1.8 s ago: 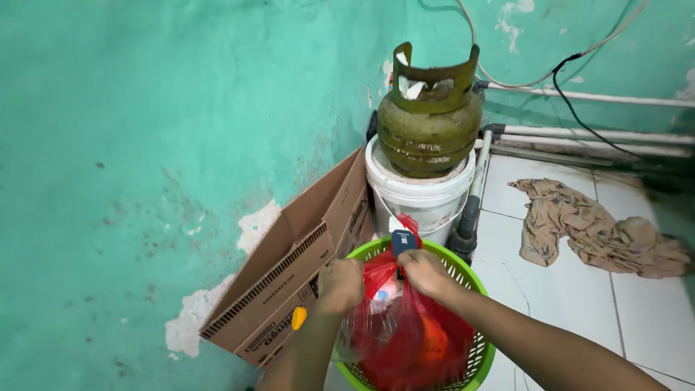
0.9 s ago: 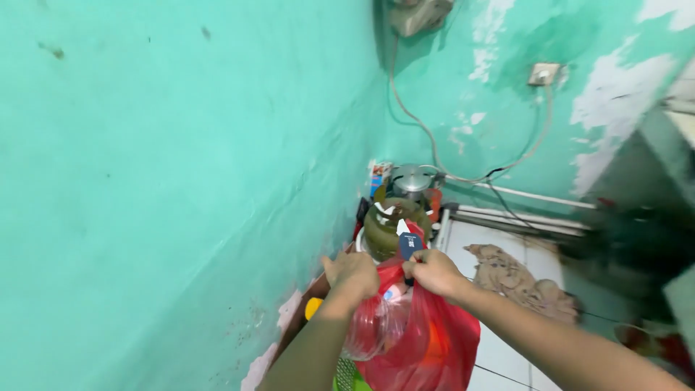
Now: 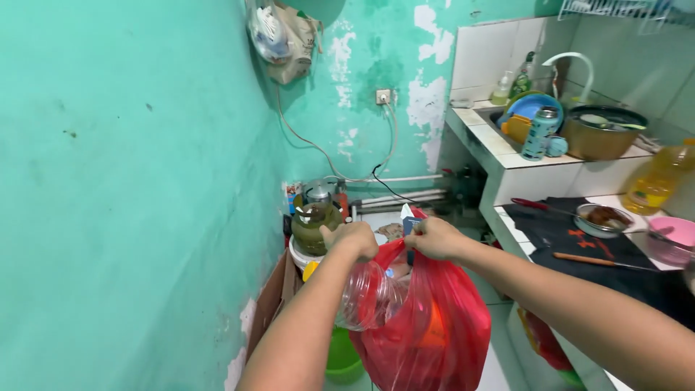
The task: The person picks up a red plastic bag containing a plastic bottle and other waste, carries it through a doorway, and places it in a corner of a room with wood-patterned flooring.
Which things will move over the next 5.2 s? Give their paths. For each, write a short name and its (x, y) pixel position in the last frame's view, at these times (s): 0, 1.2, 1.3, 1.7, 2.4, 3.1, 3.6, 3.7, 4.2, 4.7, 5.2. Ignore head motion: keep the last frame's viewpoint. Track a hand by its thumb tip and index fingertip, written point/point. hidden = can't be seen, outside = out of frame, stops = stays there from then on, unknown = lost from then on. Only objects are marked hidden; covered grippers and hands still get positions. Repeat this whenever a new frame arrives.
clear plastic bottle with yellow cap: (361, 294) outside outside hidden hidden hidden hidden hidden hidden hidden hidden
left hand: (358, 253)/(363, 247) outside outside unknown
right hand: (406, 243)/(415, 247) outside unknown

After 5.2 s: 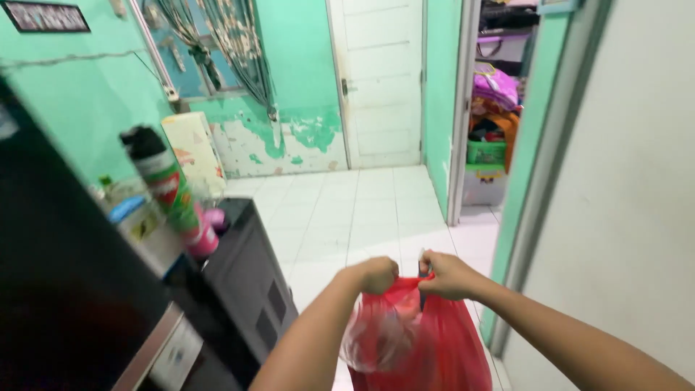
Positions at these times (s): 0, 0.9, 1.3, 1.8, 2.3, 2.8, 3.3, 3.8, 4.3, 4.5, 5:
red plastic bag of waste: (429, 342) (388, 188) (388, 157) (378, 143) (362, 128) (354, 114) (349, 107) (351, 102) stops
clear plastic bottle with yellow cap: (376, 335) (364, 190) (367, 164) (361, 144) (349, 131) (342, 118) (340, 110) (342, 106) stops
white door with metal lever handle: (381, 76) (381, 76) (381, 76) (381, 76) (381, 76) (381, 76) (381, 76) (381, 76) (381, 76) (381, 76) (356, 61)
left hand: (386, 284)/(392, 285) (373, 164)/(376, 166) (370, 143)/(372, 147) (362, 131)/(365, 132) (352, 120)/(355, 121) (345, 108)/(347, 111) (344, 100)/(346, 102) stops
right hand: (424, 291)/(429, 278) (389, 164)/(392, 158) (383, 140)/(384, 134) (375, 125)/(376, 120) (361, 114)/(363, 110) (352, 103)/(353, 100) (350, 97)/(351, 94) (350, 95)/(352, 90) (352, 93)/(355, 83) stops

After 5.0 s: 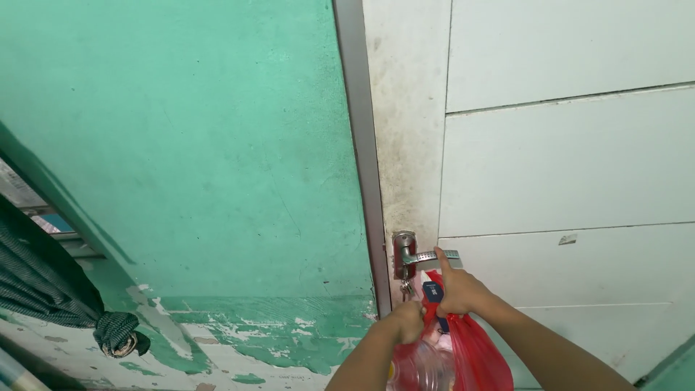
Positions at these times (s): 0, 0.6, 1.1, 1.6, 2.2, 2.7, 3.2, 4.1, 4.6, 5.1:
red plastic bag of waste: (463, 350) (461, 370) outside outside hidden hidden hidden outside (581, 283) (513, 192)
clear plastic bottle with yellow cap: (421, 368) outside outside outside outside hidden hidden outside (531, 275) (489, 202)
white door with metal lever handle: (559, 232) (569, 245) (658, 348) outside hidden hidden hidden hidden hidden hidden
left hand: (420, 319)/(419, 315) (425, 349)/(420, 335) outside outside outside outside outside outside (562, 235)/(543, 245) (500, 174)/(493, 183)
right hand: (443, 315)/(443, 246) (440, 333)/(446, 264) outside/(519, 360) outside outside unknown

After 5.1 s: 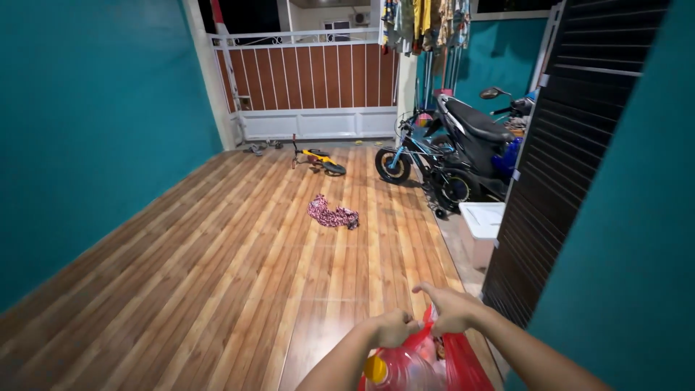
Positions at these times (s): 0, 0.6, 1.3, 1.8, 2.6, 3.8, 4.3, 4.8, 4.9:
red plastic bag of waste: (434, 363) (379, 232) (345, 178) (313, 151) (273, 128) (254, 109) (251, 103) (244, 96) (242, 96)
clear plastic bottle with yellow cap: (397, 376) (357, 240) (328, 184) (296, 155) (262, 129) (246, 111) (243, 103) (238, 96) (236, 96)
left hand: (419, 322)/(412, 330) (372, 216)/(370, 224) (334, 168)/(331, 176) (303, 139)/(301, 146) (268, 117)/(264, 123) (250, 100)/(247, 106) (247, 94)/(246, 98) (239, 88)/(239, 92) (237, 87)/(237, 92)
right hand: (437, 334)/(418, 287) (382, 215)/(374, 196) (340, 161)/(329, 151) (309, 134)/(301, 126) (269, 113)/(265, 108) (253, 100)/(253, 100) (250, 94)/(251, 93) (242, 87)/(242, 85) (241, 88)/(240, 87)

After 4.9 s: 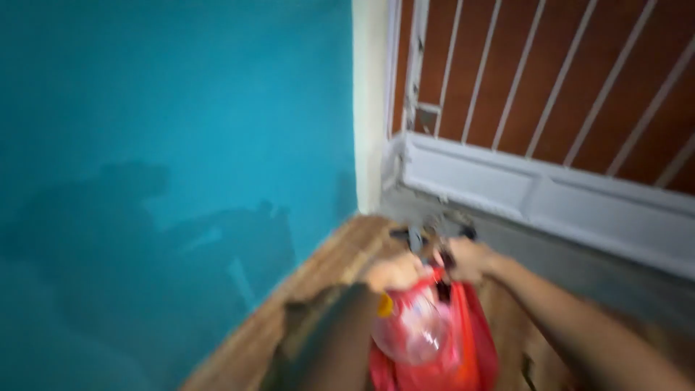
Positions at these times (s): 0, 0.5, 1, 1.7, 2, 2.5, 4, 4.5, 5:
red plastic bag of waste: (441, 337) (407, 248) (403, 198) (388, 180) (380, 178) (373, 186) (378, 203) (381, 214) (374, 204)
clear plastic bottle with yellow cap: (410, 326) (380, 222) (382, 174) (372, 157) (370, 153) (362, 164) (374, 184) (371, 163) (371, 163)
left hand: (431, 267)/(421, 278) (401, 195)/(399, 196) (393, 147)/(392, 148) (380, 142)/(378, 146) (372, 139)/(372, 142) (365, 152)/(366, 153) (371, 170)/(366, 167) (365, 159)/(364, 155) (353, 174)/(353, 168)
right hand: (449, 283)/(448, 264) (411, 197)/(413, 189) (404, 149)/(404, 142) (386, 132)/(386, 127) (378, 138)/(377, 133) (370, 150)/(370, 148) (389, 181)/(392, 181) (382, 178)/(380, 179) (360, 168)/(360, 166)

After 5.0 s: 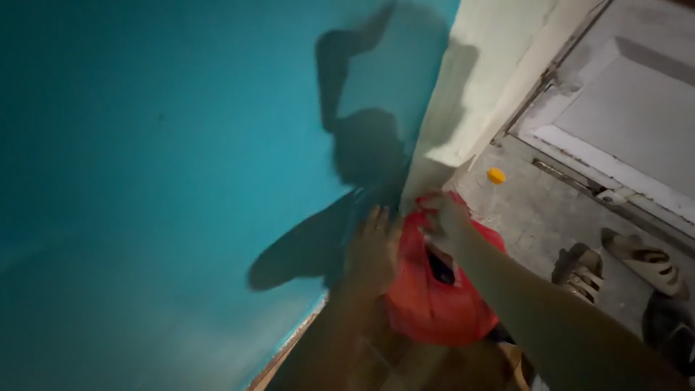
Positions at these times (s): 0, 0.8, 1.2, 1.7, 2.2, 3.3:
clear plastic bottle with yellow cap: (478, 198) (478, 198) (454, 200) (447, 208) (447, 208) hidden
left hand: (395, 250)/(398, 218) (405, 253)/(403, 204) (407, 249)/(401, 201) (420, 230)/(402, 166) (461, 325)/(379, 144) unknown
right hand: (424, 204)/(424, 192) (414, 234)/(411, 208) (442, 217)/(443, 184) (481, 216)/(505, 172) (564, 241)/(599, 121) unknown

